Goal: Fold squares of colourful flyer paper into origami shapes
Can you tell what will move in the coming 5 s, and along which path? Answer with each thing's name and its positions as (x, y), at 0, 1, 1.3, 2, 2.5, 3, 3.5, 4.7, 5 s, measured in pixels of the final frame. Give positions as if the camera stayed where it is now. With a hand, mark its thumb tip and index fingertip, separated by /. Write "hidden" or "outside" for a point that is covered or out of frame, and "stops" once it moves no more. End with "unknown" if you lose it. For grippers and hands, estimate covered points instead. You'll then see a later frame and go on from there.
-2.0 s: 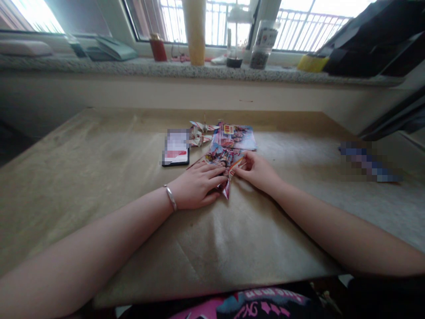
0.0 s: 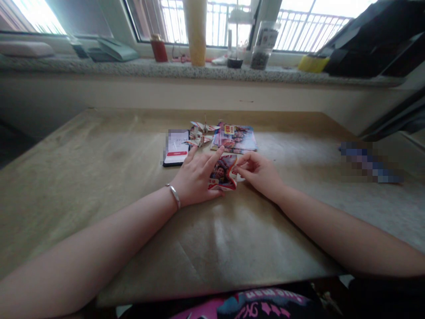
partly folded colourful flyer square: (223, 173) (220, 174) (220, 168) (222, 163) (224, 164) (224, 164) (224, 162) (224, 159) (221, 164)
left hand: (222, 192)/(224, 149) (223, 183)/(217, 146) (223, 191)/(220, 144) (221, 183)/(223, 153) (221, 190)/(228, 180) (221, 190)/(225, 183) (217, 181)/(219, 178) (220, 181)/(217, 177) (224, 183)/(220, 146)
right hand: (233, 169)/(239, 168) (231, 176)/(229, 177) (233, 170)/(231, 171) (235, 170)/(232, 171) (238, 172)/(233, 175) (238, 174)/(236, 176) (236, 173)/(234, 174) (237, 171)/(235, 173) (235, 174)/(231, 177)

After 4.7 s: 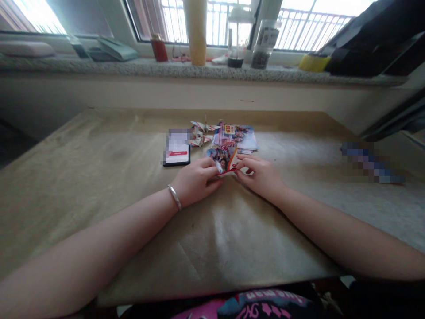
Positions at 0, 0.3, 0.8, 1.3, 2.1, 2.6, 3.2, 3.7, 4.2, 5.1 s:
partly folded colourful flyer square: (224, 159) (221, 164) (218, 170) (220, 172) (220, 173) (220, 172) (220, 172) (218, 172) (221, 171) (227, 172)
left hand: (221, 181)/(217, 177) (224, 184)/(221, 146) (226, 188)/(225, 145) (224, 180)/(229, 154) (226, 185)/(229, 150) (220, 187)/(225, 147) (223, 180)/(222, 144) (226, 176)/(221, 145) (220, 176)/(224, 162) (226, 171)/(228, 171)
right hand: (237, 171)/(236, 173) (235, 175)/(232, 177) (232, 179)/(228, 179) (233, 175)/(234, 177) (230, 175)/(226, 174) (232, 171)/(228, 170) (233, 170)/(231, 171) (229, 178)/(226, 175) (236, 171)/(232, 173) (233, 174)/(230, 173)

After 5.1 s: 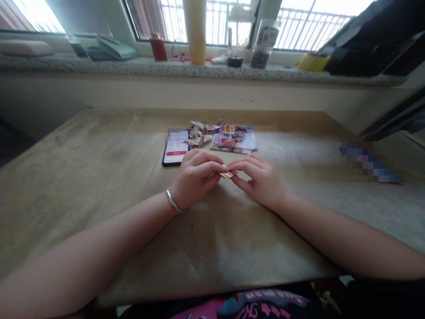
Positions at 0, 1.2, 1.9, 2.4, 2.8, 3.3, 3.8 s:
partly folded colourful flyer square: (225, 173) (227, 160) stops
right hand: (231, 175)/(229, 173) (236, 170)/(233, 168) (232, 174)/(232, 170) (238, 169)/(235, 169) (237, 168)/(237, 171) (236, 170)/(237, 172) (235, 171)/(236, 171)

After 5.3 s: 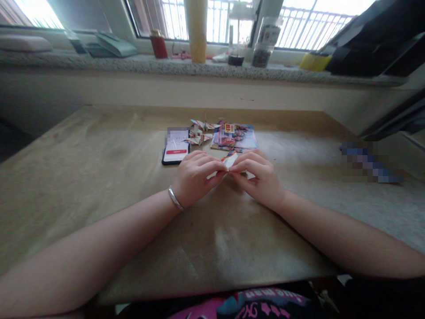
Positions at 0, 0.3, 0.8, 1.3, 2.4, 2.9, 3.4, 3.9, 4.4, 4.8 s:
partly folded colourful flyer square: (229, 162) (229, 162) (228, 162) (228, 164) (227, 163) (226, 159) (227, 155) (225, 154) (226, 163) (228, 163)
left hand: (226, 171)/(225, 171) (226, 172)/(225, 173) (228, 173)/(228, 174) (226, 174)/(224, 176) (225, 171)/(219, 175) (221, 169)/(219, 169) (213, 162)/(215, 164) (215, 163)/(217, 164) (219, 174)/(223, 165) (222, 176)/(228, 162)
right hand: (232, 173)/(231, 175) (232, 173)/(231, 174) (233, 173)/(232, 175) (235, 174)/(232, 177) (237, 169)/(236, 171) (238, 166)/(237, 167) (244, 161)/(239, 161) (238, 166)/(236, 168) (240, 166)/(237, 163) (241, 164)/(236, 158)

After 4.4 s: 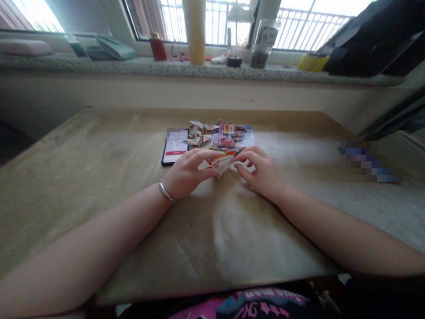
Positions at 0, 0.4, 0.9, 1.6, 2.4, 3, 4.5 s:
partly folded colourful flyer square: (224, 162) (226, 162) (226, 168) (224, 171) (223, 171) (223, 170) (222, 166)
left hand: (217, 173)/(220, 164) (219, 175)/(225, 161) (210, 173)/(225, 167) (219, 194)/(224, 190) (215, 196)/(227, 195) (215, 199)/(229, 199) (217, 199)/(233, 191)
right hand: (237, 165)/(235, 163) (239, 163)/(233, 157) (240, 177)/(238, 179) (239, 180)/(235, 182) (239, 185)/(234, 185) (238, 181)/(236, 182) (240, 163)/(237, 162)

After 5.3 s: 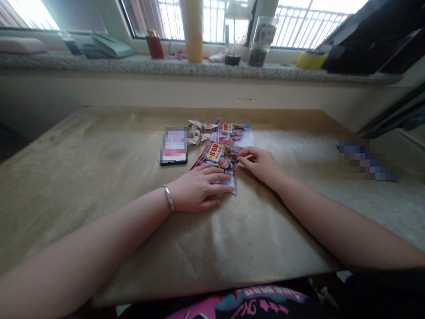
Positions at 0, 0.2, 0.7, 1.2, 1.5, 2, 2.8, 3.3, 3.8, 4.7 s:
partly folded colourful flyer square: (221, 164) (221, 164) (221, 162) (221, 163) (221, 163) (222, 164) (224, 169) (221, 173) (221, 172) (220, 165)
left hand: (220, 203)/(235, 191) (222, 203)/(236, 190) (222, 200)/(234, 185) (223, 199)/(231, 177) (223, 196)/(229, 175) (220, 193)/(229, 179) (221, 191)/(225, 154) (220, 187)/(225, 149) (221, 183)/(226, 147) (223, 173)/(217, 165)
right hand: (237, 159)/(236, 158) (234, 161)/(237, 159) (236, 158)/(236, 152) (234, 158)/(245, 161) (232, 159)/(240, 161) (233, 161)/(239, 161) (233, 170)/(232, 165) (232, 170)/(233, 172) (231, 166)/(233, 170) (228, 169)/(224, 166)

